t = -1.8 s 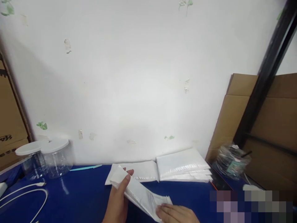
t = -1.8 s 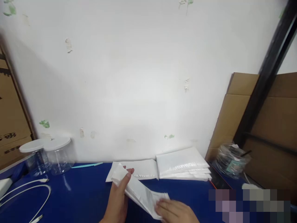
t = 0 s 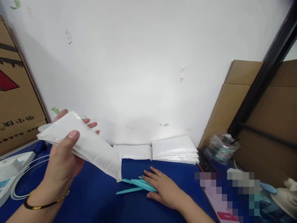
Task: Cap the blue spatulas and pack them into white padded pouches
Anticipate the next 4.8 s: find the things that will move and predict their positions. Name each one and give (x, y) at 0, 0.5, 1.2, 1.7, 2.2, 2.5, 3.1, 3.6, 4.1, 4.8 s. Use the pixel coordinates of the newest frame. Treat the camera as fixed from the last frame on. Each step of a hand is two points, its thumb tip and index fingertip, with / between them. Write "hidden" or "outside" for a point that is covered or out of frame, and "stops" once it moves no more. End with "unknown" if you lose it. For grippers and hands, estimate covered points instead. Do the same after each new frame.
white padded pouch: (84, 142) (84, 161) (84, 181) (84, 177) stops
blue spatula: hidden hidden hidden (133, 192) (139, 195) (139, 194) (137, 175) (135, 172) stops
clear spatula cap: hidden hidden hidden hidden hidden (153, 194) (158, 174) (153, 166) stops
right hand: (148, 199)/(142, 176) (148, 210)/(139, 186) (149, 218)/(143, 184) (162, 181)/(159, 182) (152, 194)/(153, 190) (151, 194)/(151, 191) (164, 175)/(163, 174) (163, 194)/(163, 190) (157, 182)/(158, 179) (158, 179)/(160, 178)

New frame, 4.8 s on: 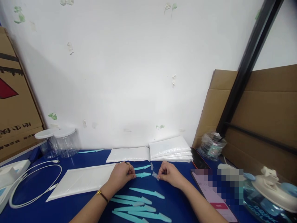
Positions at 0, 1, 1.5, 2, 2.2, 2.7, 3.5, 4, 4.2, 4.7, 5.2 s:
left hand: (136, 177)/(135, 176) (134, 197)/(134, 193) (135, 183)/(134, 185) (132, 205)/(132, 201) (136, 195)/(135, 194) (138, 203)/(137, 196) (141, 201)/(139, 194) (141, 200)/(140, 200) (134, 182)/(133, 184) (138, 212)/(137, 209) (137, 194)/(135, 193)
right hand: (157, 177)/(159, 177) (153, 192)/(155, 191) (155, 186)/(156, 186) (151, 190)/(152, 191) (147, 194)/(149, 196) (154, 196)/(155, 194) (159, 200)/(160, 197) (160, 200)/(162, 199) (159, 178)/(161, 180) (153, 212)/(154, 210) (155, 192)/(155, 191)

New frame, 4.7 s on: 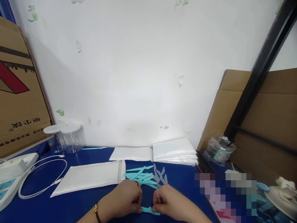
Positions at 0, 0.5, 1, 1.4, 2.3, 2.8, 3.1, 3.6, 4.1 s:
flat white pad: hidden hidden hidden hidden (157, 162) (157, 157) (171, 150) (162, 151) (162, 151)
left hand: (141, 213)/(139, 210) (139, 194)/(137, 193) (139, 181)/(138, 181) (129, 178)/(130, 172) (139, 194)/(140, 188) (150, 174)/(154, 171) (161, 155)/(162, 154) (145, 195)/(147, 187) (138, 186)/(141, 189)
right hand: (155, 214)/(157, 213) (158, 194)/(158, 193) (204, 155)/(202, 152) (194, 157)/(199, 154) (161, 200)/(161, 194) (171, 177)/(169, 178) (173, 174)/(172, 174) (171, 173)/(168, 171) (163, 179)/(163, 181)

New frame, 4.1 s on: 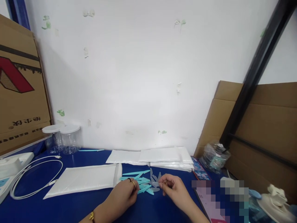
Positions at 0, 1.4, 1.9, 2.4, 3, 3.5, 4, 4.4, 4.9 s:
blue spatula: (132, 191) (137, 215) stops
blue spatula: hidden hidden hidden (135, 184) (139, 198) (137, 201) stops
left hand: (134, 190)/(137, 193) (138, 204)/(142, 203) (137, 190)/(140, 183) (136, 185)/(136, 184) (139, 201)/(139, 200) (131, 190)/(131, 189) (130, 185)/(130, 187) (131, 187)/(131, 189) (133, 188)/(131, 189)
right hand: (159, 183)/(159, 186) (160, 188)/(158, 191) (161, 192)/(161, 193) (156, 185)/(159, 188) (153, 197)/(155, 200) (157, 186)/(156, 188) (156, 185)/(156, 187) (157, 186)/(156, 185) (160, 182)/(159, 182)

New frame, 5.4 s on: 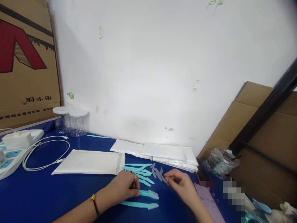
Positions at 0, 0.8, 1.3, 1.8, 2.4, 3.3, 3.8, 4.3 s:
blue spatula: (140, 193) (139, 200) stops
blue spatula: hidden (139, 175) (141, 178) (142, 194) stops
blue spatula: hidden hidden hidden (139, 176) (140, 175) (140, 184) stops
left hand: (139, 192)/(138, 191) (137, 176)/(136, 177) (139, 180)/(138, 181) (137, 179)/(139, 176) (137, 175)/(137, 175) (135, 174)/(137, 174) (140, 171)/(140, 174) (142, 171)/(141, 174)
right hand: (166, 179)/(165, 179) (165, 179)/(166, 181) (157, 184)/(158, 186) (162, 179)/(161, 180) (162, 179)/(162, 182) (162, 183)/(158, 182) (162, 173)/(161, 174) (157, 177)/(156, 176)

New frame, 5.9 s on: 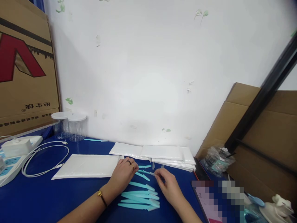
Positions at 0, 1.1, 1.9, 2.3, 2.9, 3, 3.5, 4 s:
blue spatula: (138, 171) (141, 191) hidden hidden hidden hidden hidden hidden
blue spatula: (140, 175) (137, 178) (139, 172) (140, 176) (140, 180) (140, 185) hidden hidden
clear spatula cap: (153, 165) (153, 165) (153, 165) (153, 165) (153, 165) (153, 165) (157, 171) (155, 174)
clear spatula cap: (162, 167) (160, 176) (153, 175) (151, 178) (150, 182) hidden hidden hidden
left hand: (137, 168)/(137, 172) (134, 175)/(136, 176) (135, 172)/(137, 173) (136, 175)/(137, 176) (137, 180)/(139, 181) (137, 182)/(139, 181) (139, 167)/(140, 170) (141, 168)/(141, 172)
right hand: (157, 175)/(154, 178) (164, 178)/(161, 175) (157, 176)/(157, 179) (154, 177)/(154, 181) (152, 183)/(152, 186) (155, 179)/(153, 181) (160, 173)/(158, 172) (160, 174)/(156, 175)

